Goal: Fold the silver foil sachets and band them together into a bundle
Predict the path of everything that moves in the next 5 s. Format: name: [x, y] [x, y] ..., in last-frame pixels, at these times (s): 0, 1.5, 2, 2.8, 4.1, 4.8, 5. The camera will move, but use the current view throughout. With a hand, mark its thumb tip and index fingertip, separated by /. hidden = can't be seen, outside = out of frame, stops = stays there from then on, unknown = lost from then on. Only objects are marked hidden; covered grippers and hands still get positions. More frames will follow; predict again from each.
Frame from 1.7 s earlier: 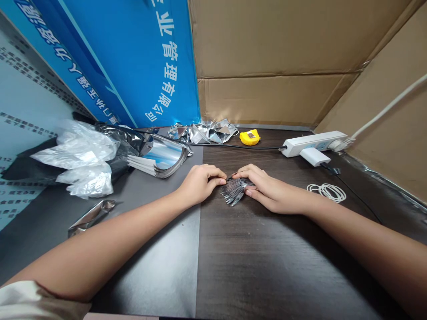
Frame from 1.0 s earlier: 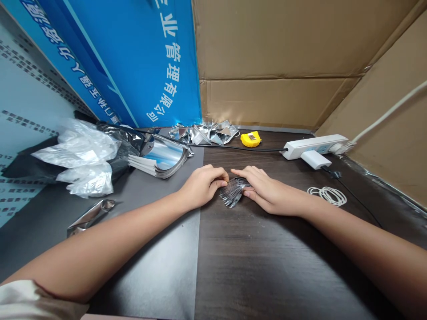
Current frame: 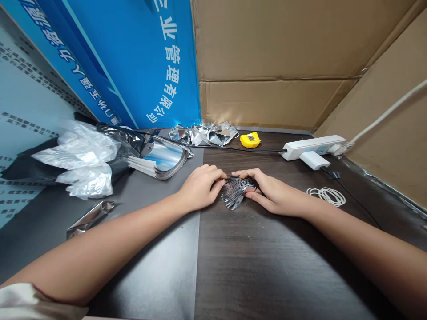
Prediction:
left hand: [221, 182]/[224, 183] [214, 168]/[213, 174] [212, 167]/[213, 171] [214, 171]/[213, 172] [217, 170]/[213, 171] [218, 171]/[213, 168] [218, 170]/[211, 164]
right hand: [246, 192]/[238, 178] [249, 190]/[234, 174] [250, 190]/[233, 177] [251, 189]/[237, 166] [250, 190]/[233, 176] stops

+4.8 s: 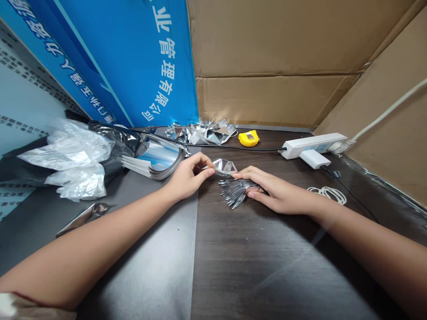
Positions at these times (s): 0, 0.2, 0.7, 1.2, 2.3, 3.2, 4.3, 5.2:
stack of folded silver foil sachets: [237, 191] [237, 191] [237, 191] [236, 192] [227, 192] [236, 190] [236, 189] [244, 208]
silver foil sachet: hidden hidden hidden hidden hidden hidden [221, 133] [227, 183]
left hand: [215, 171]/[210, 168] [216, 170]/[209, 163] [216, 169]/[212, 166] [221, 177]/[214, 178] [217, 181]/[221, 183] [220, 165]/[223, 159] [219, 133]/[216, 135] [219, 188]/[221, 184]
right hand: [248, 191]/[229, 178] [248, 191]/[232, 177] [247, 191]/[233, 179] [247, 193]/[232, 180] [238, 191]/[222, 173] [247, 188]/[231, 180] [247, 188]/[231, 180] [254, 202]/[244, 200]

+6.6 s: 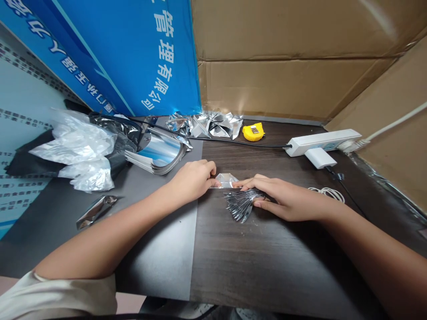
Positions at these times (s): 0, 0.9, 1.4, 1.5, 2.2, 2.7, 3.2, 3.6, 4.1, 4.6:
stack of folded silver foil sachets: [243, 204] [239, 197] [238, 196] [237, 196] [235, 193] [234, 195] [235, 192] [237, 190] [239, 191] [241, 194]
silver foil sachet: [225, 181] [233, 178] [234, 180] [234, 180] hidden hidden hidden hidden hidden hidden
silver foil sachet: hidden hidden hidden hidden hidden hidden hidden hidden [232, 126] [221, 173]
left hand: [216, 182]/[213, 177] [226, 183]/[226, 178] [227, 183]/[225, 185] [227, 183]/[226, 185] [228, 183]/[230, 185] [228, 184]/[228, 188] [229, 155]/[232, 150] [235, 132]/[224, 129] [217, 128]/[215, 133] [206, 168]/[206, 168]
right hand: [253, 201]/[237, 191] [248, 198]/[239, 190] [247, 196]/[236, 190] [248, 196]/[235, 189] [245, 194]/[230, 174] [244, 192]/[226, 177] [247, 189]/[233, 185] [249, 187]/[237, 183] [250, 188]/[239, 185] [253, 191]/[238, 187]

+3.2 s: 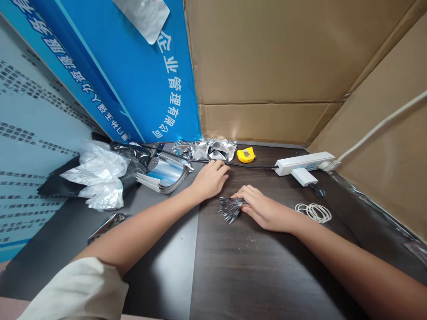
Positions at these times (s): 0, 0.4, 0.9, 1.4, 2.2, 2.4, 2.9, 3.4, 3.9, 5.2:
silver foil sachet: hidden hidden [227, 151] [220, 191] [220, 194] [219, 195] [220, 193] [220, 194] [223, 193] [223, 191]
left hand: [226, 176]/[228, 171] [231, 155]/[221, 153] [214, 154]/[213, 157] [207, 188]/[206, 188] [212, 200]/[216, 199] [212, 199]/[214, 199] [212, 197]/[206, 200] [210, 195]/[208, 196] [213, 198]/[227, 198] [211, 193]/[210, 192]

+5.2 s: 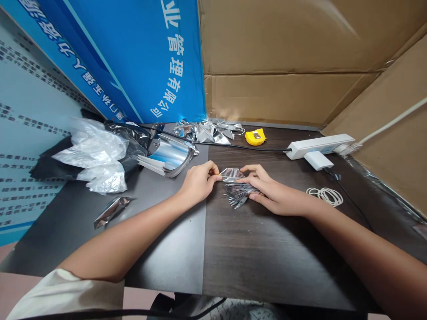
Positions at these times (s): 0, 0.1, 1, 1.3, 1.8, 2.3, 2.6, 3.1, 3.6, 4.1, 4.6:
stack of folded silver foil sachets: [239, 193] [239, 193] [235, 191] [235, 191] [237, 188] stops
left hand: [218, 177]/[217, 176] [221, 178]/[222, 176] [225, 180]/[229, 183] [229, 181]/[232, 182] [240, 198]/[235, 175] [240, 197]/[233, 169] [236, 196]/[230, 168] [235, 195]/[230, 188] [235, 195]/[230, 188] [234, 193]/[231, 189] [237, 196]/[233, 189]
right hand: [250, 193]/[235, 184] [250, 194]/[235, 184] [244, 192]/[228, 175] [243, 192]/[228, 169] [242, 191]/[230, 167] [241, 193]/[228, 168] stops

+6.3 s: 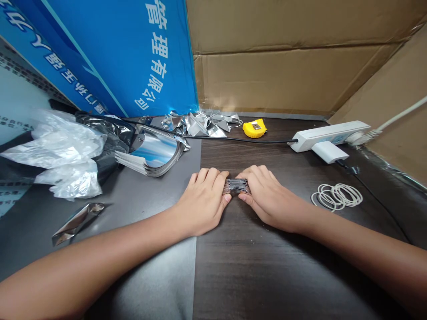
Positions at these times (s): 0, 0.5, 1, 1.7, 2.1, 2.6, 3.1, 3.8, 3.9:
left hand: [229, 193]/[228, 176] [228, 192]/[229, 178] [226, 191]/[228, 184] [234, 199]/[230, 185] [213, 141]/[216, 139] [218, 138]/[212, 136] [217, 142]/[214, 137] [231, 142]/[223, 137] unknown

